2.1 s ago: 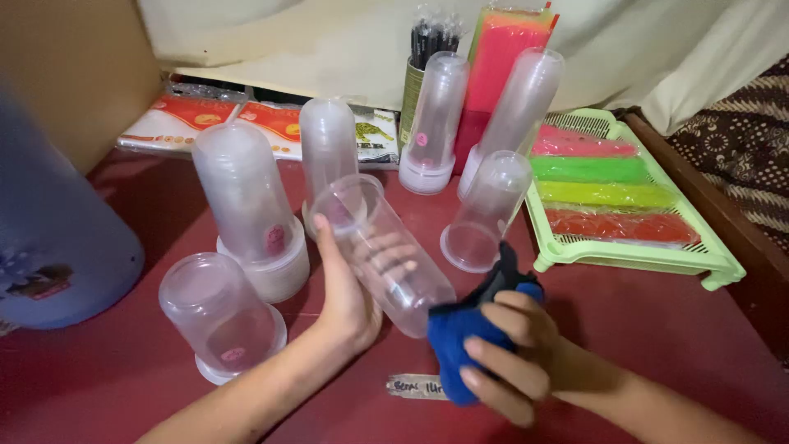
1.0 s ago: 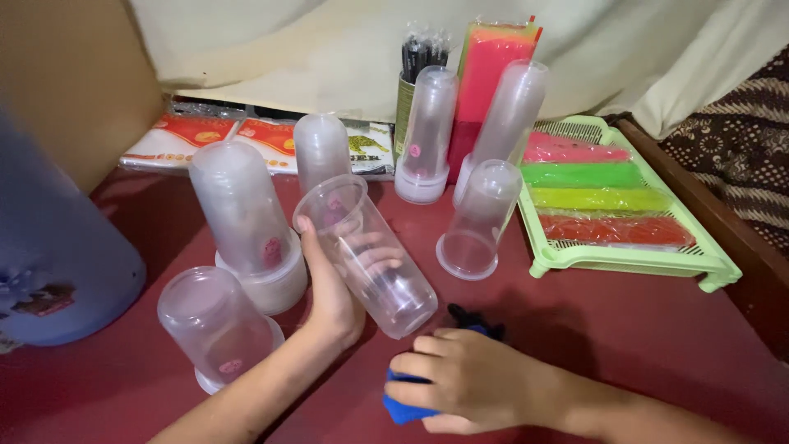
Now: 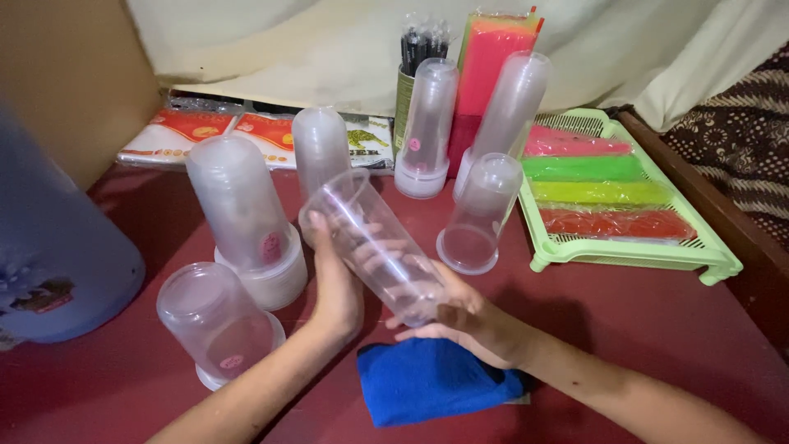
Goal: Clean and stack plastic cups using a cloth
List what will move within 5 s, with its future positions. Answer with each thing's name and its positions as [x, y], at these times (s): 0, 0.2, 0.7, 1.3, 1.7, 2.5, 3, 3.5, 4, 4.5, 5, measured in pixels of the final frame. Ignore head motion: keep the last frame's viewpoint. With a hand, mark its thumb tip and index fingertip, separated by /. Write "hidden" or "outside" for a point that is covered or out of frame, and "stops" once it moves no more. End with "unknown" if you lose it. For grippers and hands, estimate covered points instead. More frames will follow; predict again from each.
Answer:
clear plastic cup with pink sticker: [374, 249] [394, 251] [467, 220] [434, 230] [433, 242] [423, 247] [426, 224] [406, 229] [416, 286] [421, 238] [431, 300]
left hand: [316, 218]/[364, 216] [346, 224]/[374, 209] [411, 275]/[419, 240] [425, 287]/[412, 242] [412, 290]/[395, 220] [401, 265]/[394, 226] [385, 278]/[386, 240] [394, 265]/[395, 233] [431, 291]/[402, 243] [408, 300]/[388, 240] [394, 326]/[387, 259]
right hand: [439, 312]/[403, 263] [438, 280]/[409, 262] [497, 275]/[454, 231] [457, 274]/[437, 254] [471, 271]/[437, 242] [471, 263]/[414, 264] [440, 280]/[442, 239] [429, 300]/[439, 259] [431, 308]/[458, 255] [426, 312]/[440, 265] [433, 323]/[442, 281]

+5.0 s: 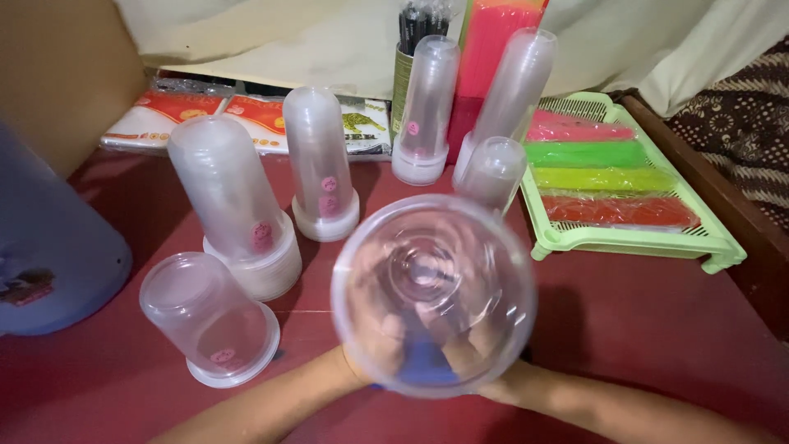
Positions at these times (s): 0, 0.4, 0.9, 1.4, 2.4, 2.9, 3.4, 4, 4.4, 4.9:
clear plastic cup with pink sticker: [432, 290] [367, 333] [462, 212] [463, 209] [420, 206] [488, 213] [509, 266] [570, 131] [517, 144] [517, 138]
slim stack of clear cups with pink stickers: [320, 164] [320, 164] [320, 164] [320, 164] [320, 164] [320, 166] [323, 166] [393, 197] [413, 214] [424, 222]
left hand: [393, 317]/[385, 247] [409, 361]/[399, 260] [397, 305]/[404, 242] [405, 299]/[404, 244] [374, 219]/[295, 181] [363, 226]/[303, 206] [343, 221]/[296, 198] [394, 263]/[364, 210] [398, 267]/[395, 214] [407, 276]/[398, 212]
right hand: [432, 313]/[442, 270] [424, 340]/[450, 282] [447, 304]/[457, 239] [468, 297]/[446, 246] [475, 259]/[515, 198] [559, 196]/[597, 113] [523, 200]/[539, 163] [641, 169]/[719, 53] [576, 169]/[666, 77] [584, 149]/[635, 107]

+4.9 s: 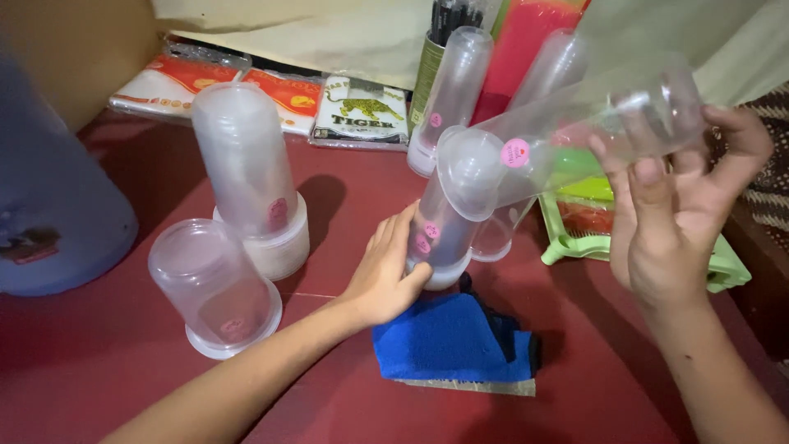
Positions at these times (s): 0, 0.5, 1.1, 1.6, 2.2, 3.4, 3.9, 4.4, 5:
clear plastic cup with pink sticker: [570, 138] [498, 156] [447, 137] [438, 144] [431, 153] [427, 160] [426, 161] hidden hidden
slim stack of clear cups with pink stickers: [451, 216] [461, 214] [430, 187] [427, 182] [424, 177] [424, 176] [423, 175] [386, 159] [356, 147]
left hand: [424, 269]/[420, 204] [442, 275]/[424, 214] [426, 251]/[395, 199] [422, 238]/[396, 199] [409, 233]/[384, 190] [413, 234]/[383, 192] [414, 236]/[384, 191] [393, 231]/[347, 182] [402, 221]/[324, 188]
right hand: [640, 155]/[706, 116] [527, 155]/[594, 77] [491, 107]/[505, 60] [479, 118]/[492, 74] [468, 134]/[473, 88] [446, 155]/[463, 106] [446, 157]/[465, 103] [434, 171]/[446, 107] [528, 173]/[550, 150]

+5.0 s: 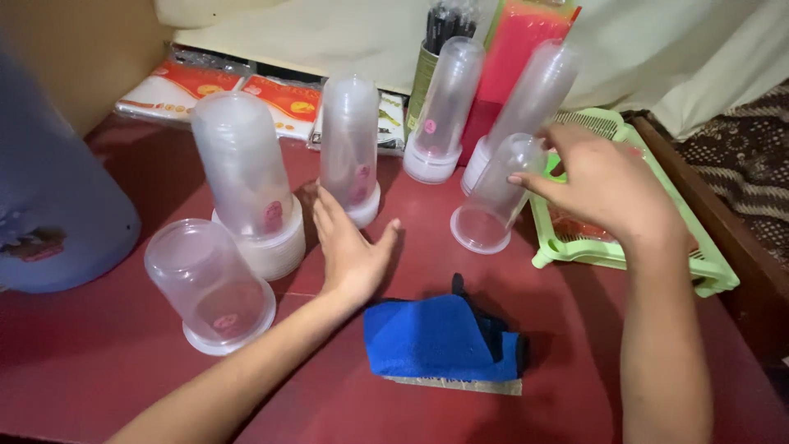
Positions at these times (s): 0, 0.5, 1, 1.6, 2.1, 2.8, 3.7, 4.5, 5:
few nested clear plastic cups: [498, 194] [490, 173] [472, 192] [483, 221] [485, 220] [489, 225] [498, 244] [483, 258] [481, 263]
left hand: [396, 222]/[320, 189] [448, 256]/[409, 202] [441, 261]/[400, 196] [437, 275]/[412, 193] [431, 270]/[414, 195] [432, 288]/[411, 207] [435, 285]/[414, 190] [420, 273]/[423, 214] [413, 260]/[425, 220]
right hand: [515, 177]/[537, 155] [555, 122]/[548, 131] [525, 145]/[542, 103] [450, 276]/[450, 209] [448, 269]/[447, 201] [469, 264]/[439, 210] [461, 289]/[450, 222] [454, 303]/[455, 244] [438, 318]/[443, 240]

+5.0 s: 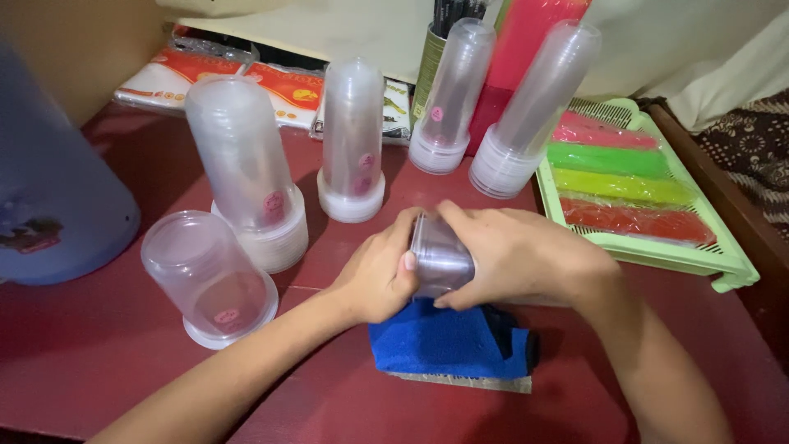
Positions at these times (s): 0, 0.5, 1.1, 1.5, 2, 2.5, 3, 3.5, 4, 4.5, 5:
few nested clear plastic cups: [491, 259] [487, 266] [487, 271] [486, 278] [483, 278] [482, 278] [512, 239] [504, 242] [492, 253] [494, 258] [504, 260]
left hand: [419, 255]/[431, 213] [412, 243]/[438, 222] [420, 236]/[438, 234] [417, 239]/[439, 242] [411, 234]/[425, 253] [411, 231]/[434, 238] [421, 223]/[433, 236] [434, 227]/[433, 254] [430, 233]/[412, 255] [431, 225]/[413, 256] [429, 222]/[413, 260]
right hand: [445, 315]/[450, 234] [436, 303]/[411, 235] [441, 317]/[416, 229] [446, 311]/[423, 226] [442, 324]/[424, 223] [450, 311]/[423, 226] [473, 282]/[463, 189] [471, 281]/[453, 187] [467, 290]/[449, 198] [461, 285]/[440, 199] [463, 273]/[434, 200]

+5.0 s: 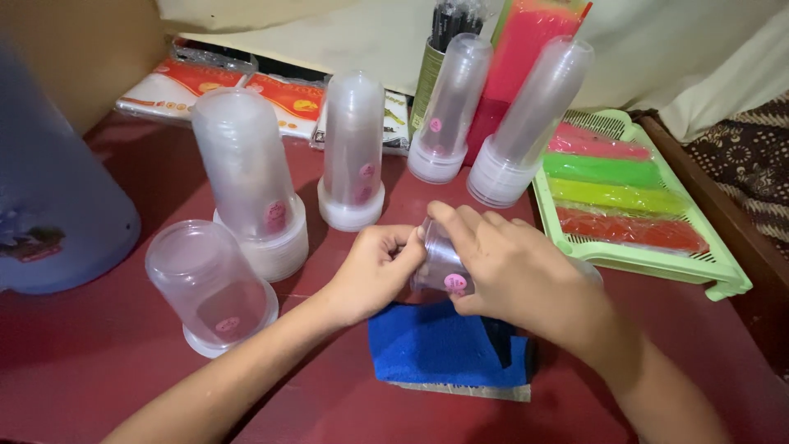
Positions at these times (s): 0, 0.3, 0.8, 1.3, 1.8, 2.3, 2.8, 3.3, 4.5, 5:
few nested clear plastic cups: [503, 269] [501, 263] [504, 232] [482, 173] [488, 191] [486, 199] [484, 207] [492, 218] [640, 159] [533, 206]
left hand: [429, 231]/[413, 269] [423, 226]/[413, 273] [420, 240]/[414, 237] [413, 239]/[410, 230] [410, 252]/[399, 251] [424, 259]/[404, 259] [414, 250]/[396, 258] [416, 240]/[400, 262] [348, 176]/[378, 232] [360, 188]/[370, 223]
right hand: [462, 282]/[434, 209] [458, 285]/[429, 210] [452, 234]/[420, 196] [421, 231]/[423, 184] [419, 251]/[421, 161] [425, 263]/[418, 174] [428, 256]/[416, 173] [433, 259]/[418, 182] [548, 199]/[556, 112] [481, 221]/[476, 209]

